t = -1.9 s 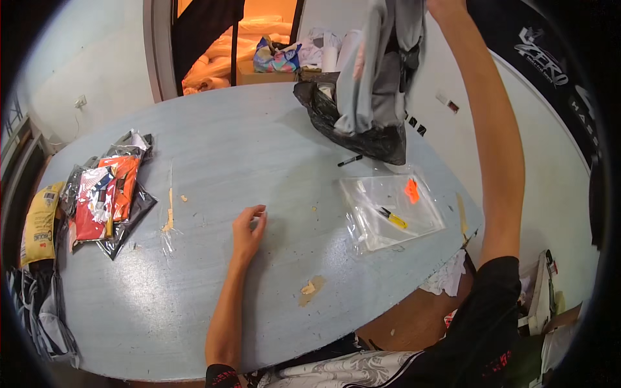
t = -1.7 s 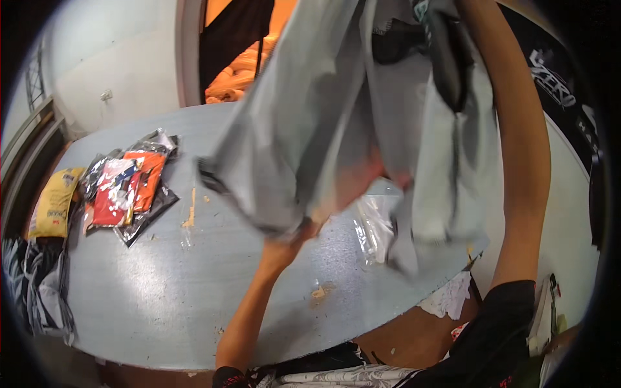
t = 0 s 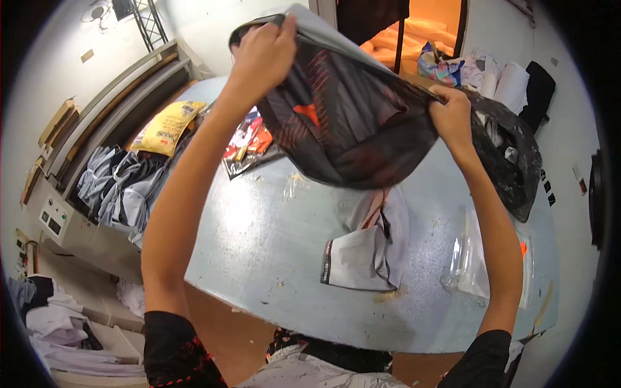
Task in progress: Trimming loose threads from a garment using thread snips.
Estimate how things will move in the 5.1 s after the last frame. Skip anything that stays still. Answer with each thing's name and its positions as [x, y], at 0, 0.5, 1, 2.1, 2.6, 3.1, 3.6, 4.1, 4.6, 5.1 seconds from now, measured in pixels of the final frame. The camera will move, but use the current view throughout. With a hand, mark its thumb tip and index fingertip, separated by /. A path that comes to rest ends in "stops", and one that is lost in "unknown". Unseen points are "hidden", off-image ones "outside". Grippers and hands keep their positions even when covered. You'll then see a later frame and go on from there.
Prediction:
grey inside-out jersey with orange panels: [351, 155] [358, 143] [399, 201] [318, 85] hidden [278, 214] [357, 218] [325, 234] [338, 248] [354, 247]
left hand: [298, 23]/[288, 39] [312, 87]/[309, 78] [380, 231]/[385, 212] unknown
right hand: [434, 101]/[430, 99] [481, 13]/[471, 16] [484, 39]/[477, 38] unknown

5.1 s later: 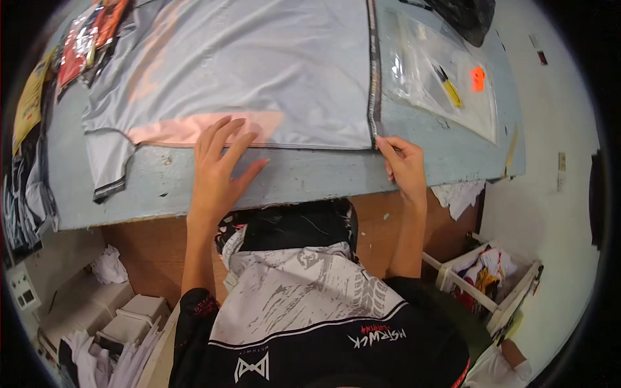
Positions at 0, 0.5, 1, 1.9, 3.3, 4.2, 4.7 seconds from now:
grey inside-out jersey with orange panels: [238, 68] [259, 63] [249, 62] [267, 54] [245, 61] [234, 73] [235, 72]
yellow thread snips with black blades: [448, 87] [448, 87] [448, 87] [448, 87] [425, 109] [368, 128] [365, 126]
left hand: [260, 162]/[253, 137] [328, 150]/[323, 133] [338, 123]/[355, 132] [331, 146]/[311, 147] [312, 112]/[312, 109] [315, 100]/[309, 83] [313, 101]/[305, 81]
right hand: [379, 142]/[377, 148] [384, 138]/[381, 146] [360, 150]/[352, 137] [406, 122]/[410, 112] [428, 105]/[424, 91] [346, 126]/[357, 98] [345, 128]/[358, 100]

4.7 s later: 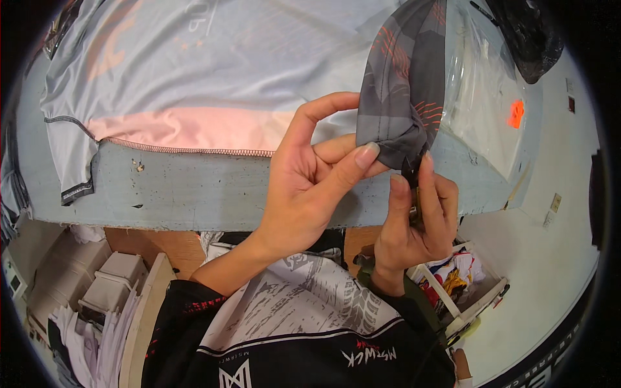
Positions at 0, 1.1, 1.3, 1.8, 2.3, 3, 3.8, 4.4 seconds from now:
grey inside-out jersey with orange panels: [233, 58] [236, 75] [232, 86] [232, 112] [240, 113] [242, 112] [242, 118] [248, 124]
yellow thread snips with black blades: [412, 184] [434, 191] [435, 194] [422, 197] [425, 193] [439, 189] [416, 203] [414, 202]
left hand: [362, 148]/[350, 94] [369, 170]/[355, 103] [363, 160]/[352, 99] [372, 181]/[365, 116] [373, 186]/[364, 117] [370, 178]/[364, 120] [371, 177]/[368, 129] [367, 185]/[361, 146]
right hand: [386, 177]/[421, 154] [399, 187]/[437, 165] [405, 188]/[439, 167] [419, 197]/[438, 168] [418, 193]/[441, 163] [430, 190]/[449, 164] [402, 195]/[429, 168] [405, 191]/[430, 166]

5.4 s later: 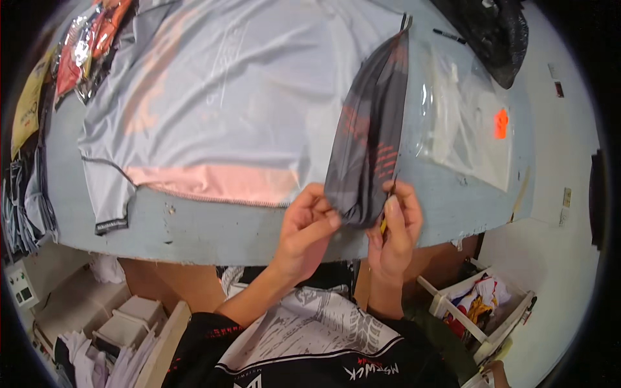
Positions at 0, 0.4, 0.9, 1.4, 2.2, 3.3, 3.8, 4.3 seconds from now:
grey inside-out jersey with orange panels: [247, 102] [224, 83] [208, 71] [149, 65] [137, 10] [127, 31] [229, 75] [157, 123]
yellow thread snips with black blades: [387, 209] [432, 141] [408, 49] outside outside [481, 2] hidden hidden
left hand: [336, 218]/[334, 191] [268, 244]/[268, 229] [198, 227]/[194, 217] [335, 18]/outside outside outside [165, 109]/[153, 106] [109, 241]/[95, 239]
right hand: [389, 197]/[385, 181] [409, 129]/[415, 120] [410, 58]/[403, 43] [343, 6]/outside outside outside [482, 21]/[485, 18] [211, 179]/[203, 163]

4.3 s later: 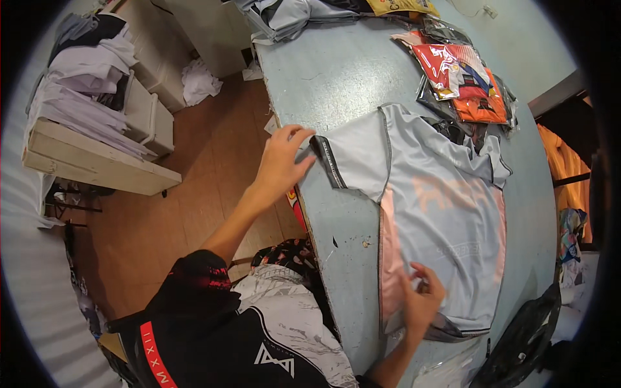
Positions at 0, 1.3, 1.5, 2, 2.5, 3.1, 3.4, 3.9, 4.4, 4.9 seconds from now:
grey inside-out jersey with orange panels: [437, 223] [445, 203] [448, 201] [450, 202] [449, 210] [440, 208] [434, 208] [432, 213] [430, 211] [436, 208]
yellow thread snips with black blades: hidden [422, 198] [431, 200] [443, 211] [436, 212] [437, 218] [419, 219] [417, 212] [437, 214] [449, 211]
left hand: [311, 155]/[312, 136] [368, 183]/[363, 167] [380, 171]/[376, 164] [380, 161]/[383, 164] [381, 159]/[384, 163] [377, 157]/[376, 168] [381, 157]/[376, 170] [379, 158]/[375, 172] [377, 158]/[374, 171] [405, 208]/[410, 185]
right hand: [404, 276]/[413, 267] [412, 196]/[409, 205] [415, 195]/[410, 196] [422, 209]/[421, 202] [415, 209]/[413, 207] [417, 210]/[419, 207] [394, 212]/[404, 203] [398, 206]/[400, 207] [420, 206]/[418, 209] [432, 205]/[429, 208]

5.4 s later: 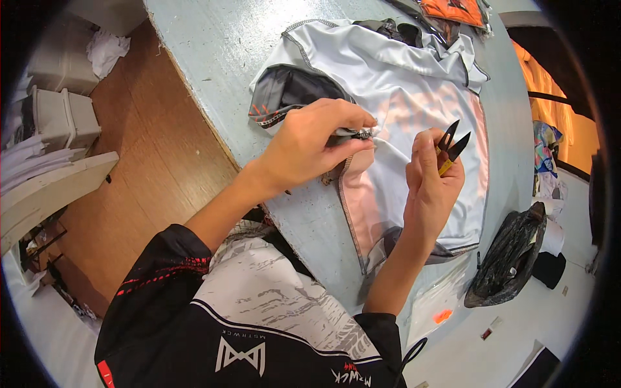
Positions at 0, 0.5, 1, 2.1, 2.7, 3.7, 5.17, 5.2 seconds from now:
grey inside-out jersey with orange panels: [412, 136] [412, 137] [404, 138] [396, 135] [411, 145] [426, 157] [372, 161] [370, 160]
yellow thread snips with black blades: [449, 150] [416, 157] [392, 157] [422, 196] [391, 186] [402, 155] [403, 180] [403, 179]
left hand: [368, 146]/[370, 125] [355, 135]/[366, 123] [357, 134]/[368, 111] [338, 143]/[347, 129] [321, 99]/[316, 83] [340, 167]/[361, 124] [359, 155]/[371, 138] [359, 154]/[372, 138]
right hand: [426, 135]/[421, 137] [421, 143]/[395, 139] [377, 141]/[373, 126] [400, 179]/[403, 164] [358, 180]/[374, 162] [376, 156]/[372, 138] [385, 169]/[412, 146] [385, 168]/[412, 146]

